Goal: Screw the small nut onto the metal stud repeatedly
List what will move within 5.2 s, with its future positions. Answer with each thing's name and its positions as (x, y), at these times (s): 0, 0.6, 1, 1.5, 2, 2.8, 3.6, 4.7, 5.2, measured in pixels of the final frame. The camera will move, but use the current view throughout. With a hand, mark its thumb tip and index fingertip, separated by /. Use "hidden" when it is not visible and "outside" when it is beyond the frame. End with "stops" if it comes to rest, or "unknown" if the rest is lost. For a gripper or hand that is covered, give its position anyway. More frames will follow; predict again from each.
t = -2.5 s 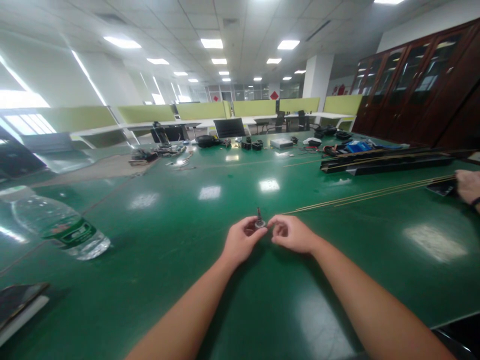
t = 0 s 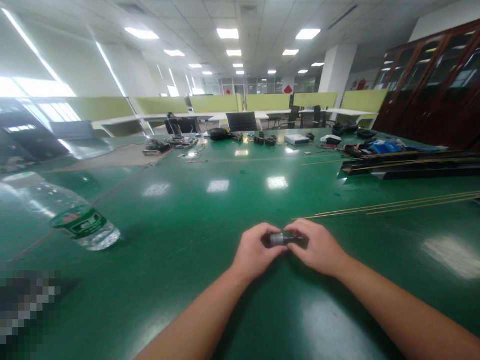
metal stud with silver cylindrical collar: (278, 239) (278, 240) (277, 238) (277, 238) (276, 237) (274, 235) (272, 234) (251, 229) (185, 277)
left hand: (286, 248)/(281, 237) (286, 247)/(281, 235) (284, 245)/(279, 235) (285, 246)/(280, 234) (283, 246)/(279, 233) (281, 243)/(277, 232) (278, 241)/(275, 229) (262, 232)/(258, 226) unknown
right hand: (293, 245)/(285, 236) (289, 243)/(284, 241) (289, 242)/(285, 240) (289, 242)/(287, 240) (290, 241)/(288, 239) (293, 240)/(290, 239) (295, 239)/(293, 238) (291, 232)/(299, 246) (288, 242)/(290, 247)

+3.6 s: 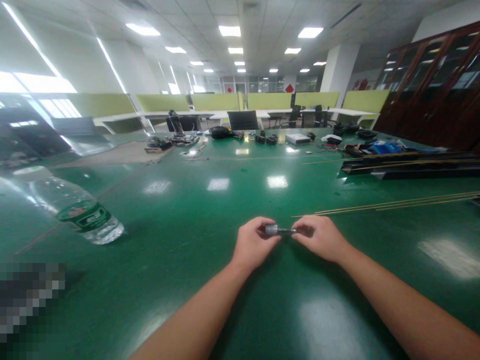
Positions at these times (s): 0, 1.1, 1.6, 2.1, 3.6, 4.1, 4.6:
metal stud with silver cylindrical collar: (273, 230) (253, 224) (190, 268) outside outside hidden hidden
left hand: (278, 237)/(276, 225) (263, 228)/(259, 222) unknown
right hand: (295, 235)/(293, 234) (291, 228)/(298, 242) (288, 237)/(289, 242) (287, 241)/(290, 250) (290, 249)/(288, 246) stops

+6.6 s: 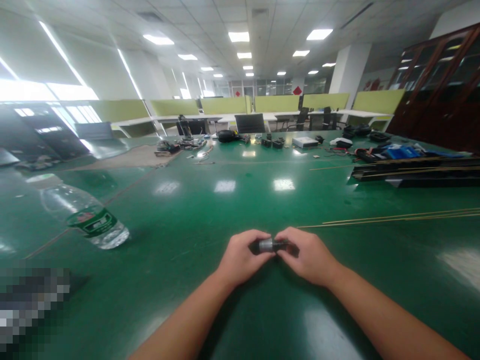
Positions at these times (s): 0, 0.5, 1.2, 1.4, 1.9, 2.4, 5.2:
metal stud with silver cylindrical collar: (267, 245) (268, 248) (268, 247) (267, 247) (266, 246) (265, 244) outside
left hand: (273, 253)/(271, 242) (274, 257)/(274, 243) (272, 255)/(273, 242) (272, 255)/(272, 241) (272, 253)/(271, 240) (270, 252)/(270, 238) (205, 293)/(204, 269)
right hand: (283, 253)/(276, 245) (280, 254)/(278, 251) (280, 254)/(279, 251) (280, 252)/(280, 250) (282, 250)/(281, 247) (284, 248)/(283, 246) (285, 249)/(301, 255)

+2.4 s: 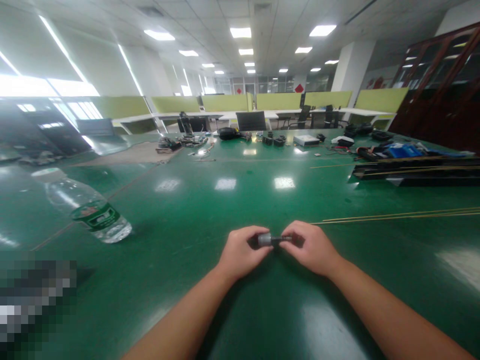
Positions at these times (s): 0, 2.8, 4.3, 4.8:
metal stud with silver cylindrical collar: (265, 239) outside outside (103, 310)
left hand: (270, 247)/(270, 234) (206, 285)/(205, 261) unknown
right hand: (284, 244)/(284, 242) (286, 244)/(301, 251) (281, 255)/(295, 255) (281, 256)/(295, 256)

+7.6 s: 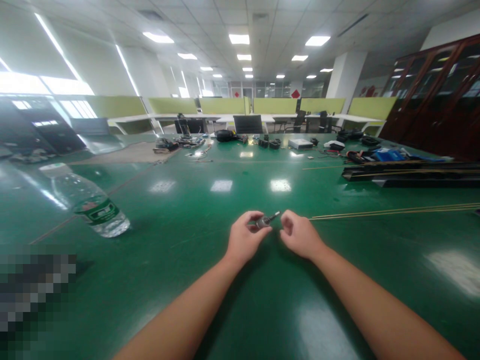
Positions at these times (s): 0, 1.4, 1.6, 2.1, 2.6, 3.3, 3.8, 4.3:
metal stud with silver cylindrical collar: (262, 222) (270, 228) (270, 227) (268, 227) (266, 224) (262, 223) (254, 217) (256, 218)
left hand: (270, 228)/(265, 215) (275, 234)/(272, 223) (275, 234)/(272, 223) (275, 233)/(271, 222) (272, 230)/(269, 219) (271, 228)/(266, 217) (263, 220)/(254, 218) (266, 223)/(260, 213)
right hand: (284, 233)/(283, 227) (279, 232)/(274, 230) (279, 232)/(275, 230) (280, 232)/(277, 230) (282, 230)/(280, 227) (285, 227)/(283, 225) (282, 229)/(284, 232) (276, 238)/(277, 238)

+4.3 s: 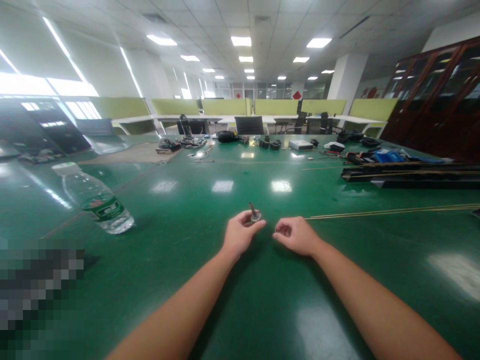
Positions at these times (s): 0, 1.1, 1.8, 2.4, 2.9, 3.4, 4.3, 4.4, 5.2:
metal stud with silver cylindrical collar: (255, 215) (86, 309) (86, 309) (86, 309) hidden hidden (254, 228) (256, 229) (259, 232)
left hand: (265, 221)/(260, 212) (207, 265)/(210, 250) (272, 246)/(276, 243) unknown
right hand: (275, 236)/(276, 236) (278, 245)/(279, 245) (282, 243)/(287, 249) (294, 231)/(300, 237) (293, 235)/(297, 240) (293, 236)/(297, 241) (271, 246)/(281, 248) (272, 247)/(280, 248) (274, 240)/(268, 230)

